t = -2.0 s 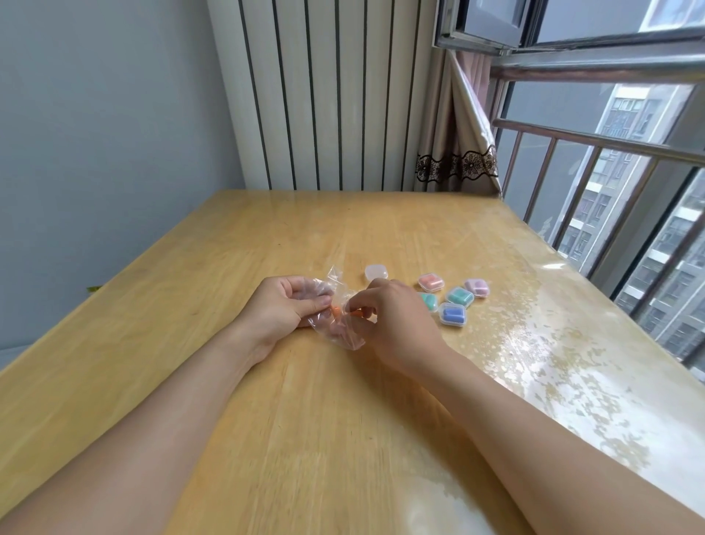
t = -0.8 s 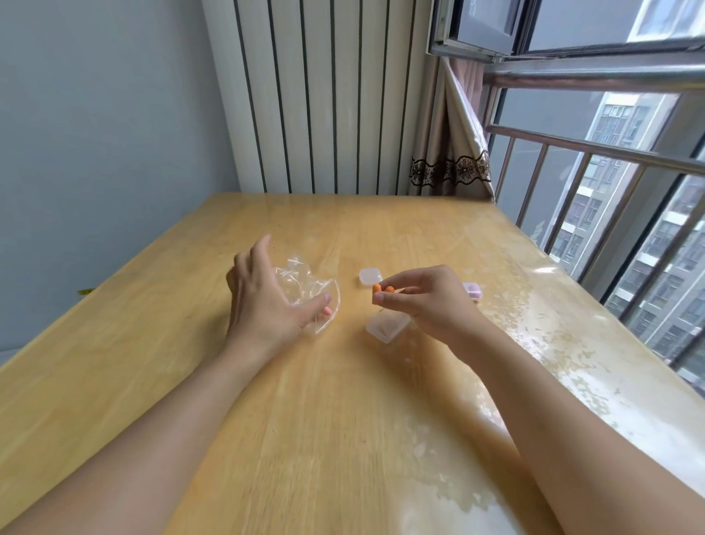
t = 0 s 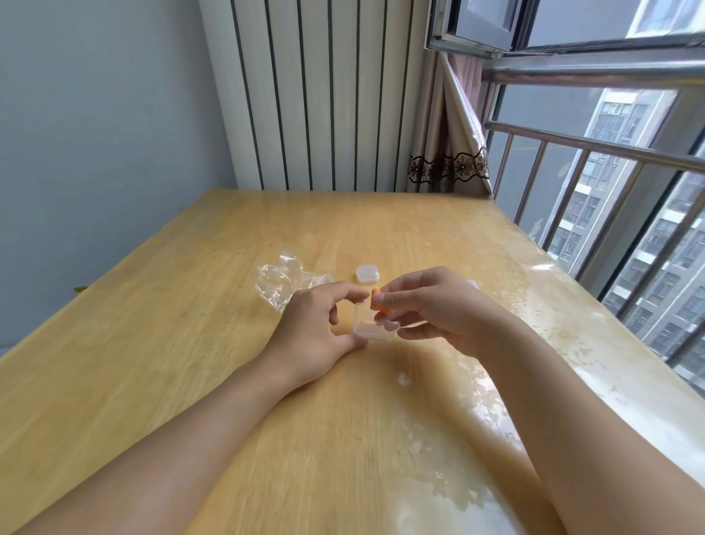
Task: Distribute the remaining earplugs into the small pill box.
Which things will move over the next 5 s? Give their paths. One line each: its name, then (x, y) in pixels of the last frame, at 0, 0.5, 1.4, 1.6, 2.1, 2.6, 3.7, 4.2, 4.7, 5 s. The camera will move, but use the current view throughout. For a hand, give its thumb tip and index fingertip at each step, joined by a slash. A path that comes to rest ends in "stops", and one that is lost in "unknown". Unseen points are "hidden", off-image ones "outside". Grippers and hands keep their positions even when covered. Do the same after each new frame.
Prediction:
orange earplug: (376, 293) (369, 313) (365, 327) (361, 324) (361, 318) (363, 313) (368, 321) (365, 315) (363, 316) (361, 310)
larger clear pill box: (372, 324) (372, 324) (372, 324) (371, 325) (369, 325) (370, 317) (373, 313) (370, 308) (368, 309) (365, 304)
left hand: (369, 341)/(372, 295) (359, 336)/(365, 304) (361, 313)/(370, 311) (357, 309)/(368, 310) (368, 323)/(366, 305) (365, 310)/(371, 295) (368, 306)/(373, 302) (365, 307)/(373, 301) (362, 303)/(372, 300) (358, 295)/(368, 289)
right hand: (373, 300)/(376, 306) (367, 321)/(375, 323) (368, 294)/(368, 299) (372, 294)/(374, 300) (376, 301)/(379, 300) (361, 303)/(382, 292) (375, 318)/(377, 290) (369, 316)/(372, 290) (368, 313)/(371, 295) (368, 297)/(366, 288)

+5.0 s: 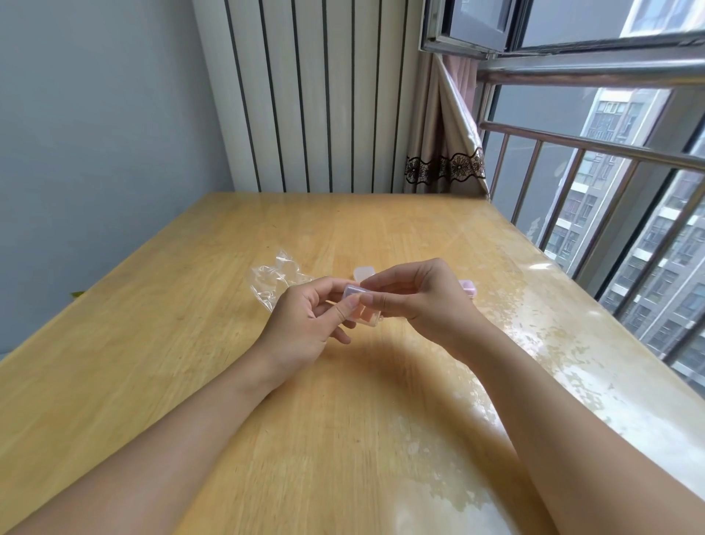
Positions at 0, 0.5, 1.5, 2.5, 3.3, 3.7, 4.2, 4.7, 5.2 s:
clear plastic bag: (278, 280) (278, 280) (300, 298) (278, 273) (278, 273) (278, 273) (307, 300) (303, 290) (311, 287)
small clear pill box: (363, 274) (363, 274) (363, 274) (353, 291) (357, 310) (360, 299) (347, 340) stops
pink earplugs: hidden hidden (312, 308) hidden hidden hidden (317, 308) (321, 308) (329, 314)
left hand: (355, 297)/(365, 291) (349, 292)/(355, 280) (285, 291)/(302, 268) (359, 311)/(352, 278) (358, 318)/(351, 302) (338, 296)/(338, 282) (308, 286)/(310, 282) (325, 304)/(311, 292) (327, 311)/(324, 313)
right hand: (364, 299)/(363, 290) (361, 299)/(363, 287) (362, 285)/(358, 253) (357, 294)/(354, 281) (357, 313)/(359, 306) (365, 292)/(368, 291) (366, 311)/(369, 307) (344, 313)/(333, 302) (328, 309)/(333, 303)

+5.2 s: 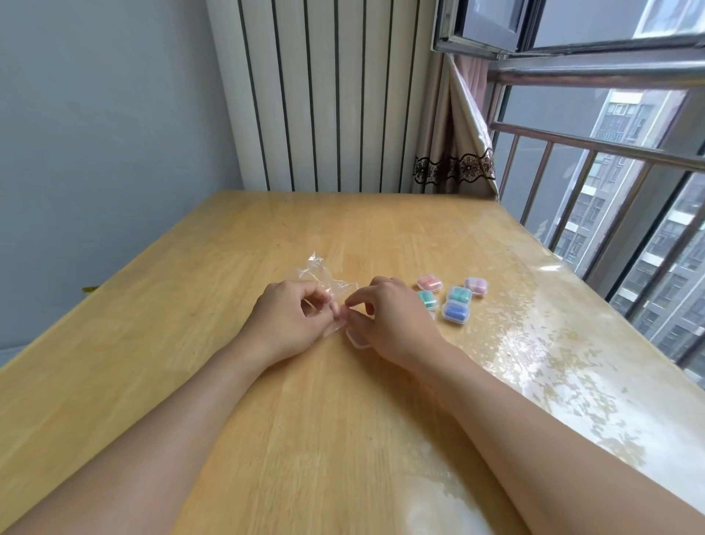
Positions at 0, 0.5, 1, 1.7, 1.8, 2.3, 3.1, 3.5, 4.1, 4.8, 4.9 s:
clear plastic bag: (325, 285) (326, 289) (327, 288) (288, 273) stops
small clear pill box: (358, 336) (358, 336) (358, 336) (372, 335) (369, 336) (360, 328) (351, 311) (346, 310) (354, 320) (357, 330) (357, 329)
pink earplugs: (340, 312) (338, 312) (367, 287) (373, 324) (371, 325) (383, 303) (354, 319) (349, 317) (351, 323) (356, 331) (356, 330)
left hand: (339, 309)/(336, 311) (320, 300)/(335, 303) (323, 302)/(329, 297) (377, 336)/(378, 324) (373, 329)/(376, 326) (363, 318)/(371, 304) (352, 320)/(352, 318) (349, 316)/(348, 317) (360, 341)/(341, 305) (366, 326)/(360, 327) (364, 325)/(358, 330)
right hand: (340, 307)/(344, 302) (337, 303)/(347, 304) (364, 292)/(366, 284) (384, 331)/(363, 327) (380, 328)/(359, 330) (386, 306)/(370, 302) (362, 330)/(363, 328) (358, 327)/(355, 324) (347, 321)/(354, 283) (355, 331)/(352, 322) (356, 330)/(351, 320)

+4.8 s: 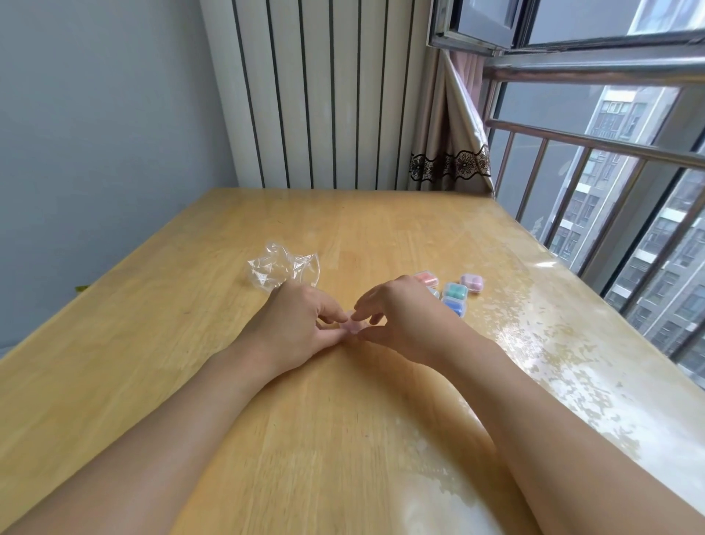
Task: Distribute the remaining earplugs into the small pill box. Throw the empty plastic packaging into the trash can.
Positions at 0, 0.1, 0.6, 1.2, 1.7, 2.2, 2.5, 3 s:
clear plastic bag: (283, 269) (283, 269) (283, 269) (283, 269) (295, 268) (426, 270) outside hidden
small clear pill box: (352, 327) (352, 326) (353, 326) (365, 290) (395, 298) (436, 310) (470, 319) hidden
pink earplugs: (351, 328) (351, 327) (352, 328) (366, 291) (396, 299) (437, 311) (469, 320) hidden
left hand: (362, 323)/(356, 325) (360, 322)/(354, 327) (355, 326)/(351, 334) (362, 322)/(360, 318) (308, 293)/(302, 282) (401, 289)/(416, 272) outside outside
right hand: (351, 328)/(348, 319) (352, 327)/(347, 317) (351, 328)/(351, 326) (386, 303)/(378, 313) (338, 316)/(332, 299) (415, 288)/(418, 275) outside outside

